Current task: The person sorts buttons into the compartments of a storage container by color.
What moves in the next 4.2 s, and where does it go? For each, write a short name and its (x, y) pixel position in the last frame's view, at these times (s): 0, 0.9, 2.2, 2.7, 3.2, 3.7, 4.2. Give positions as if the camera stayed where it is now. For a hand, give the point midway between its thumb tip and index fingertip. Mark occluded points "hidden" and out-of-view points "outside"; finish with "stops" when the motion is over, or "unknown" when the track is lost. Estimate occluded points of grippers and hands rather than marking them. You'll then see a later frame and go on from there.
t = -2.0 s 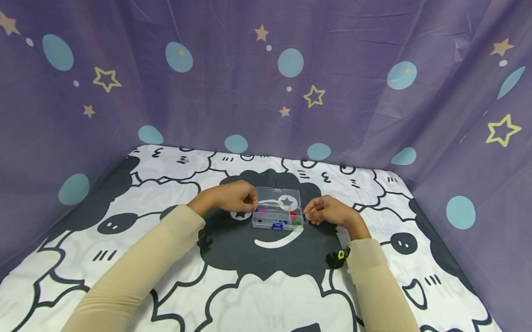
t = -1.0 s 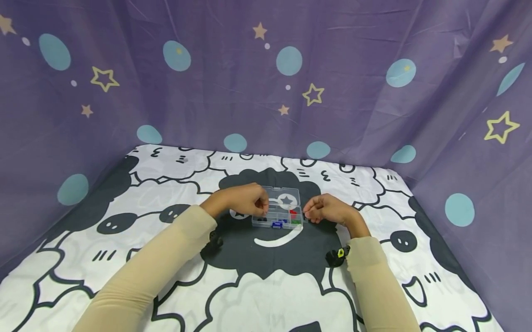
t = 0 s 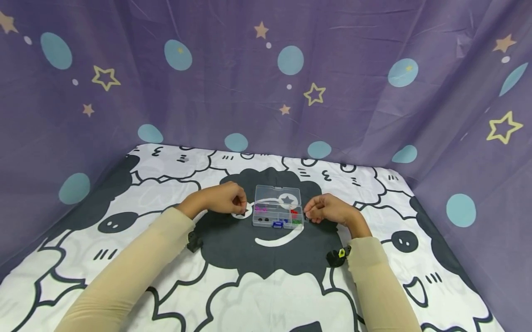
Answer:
small black button: hidden hidden (229, 210) (233, 208) (242, 207) (252, 207) (265, 209)
left hand: (236, 211) (221, 215) (221, 209) (226, 207) (233, 206) (244, 208) (256, 210)

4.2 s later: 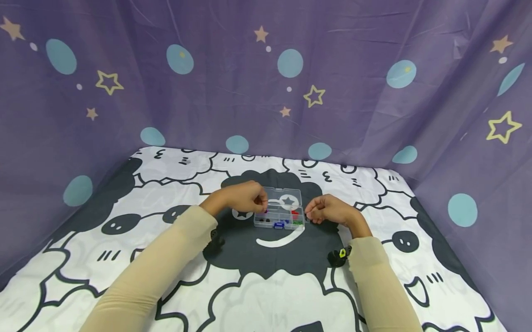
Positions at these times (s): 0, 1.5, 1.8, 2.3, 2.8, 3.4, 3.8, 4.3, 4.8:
small black button: (266, 210) (273, 220) stops
left hand: (257, 211) (259, 212) (250, 212) (234, 212) (222, 214) stops

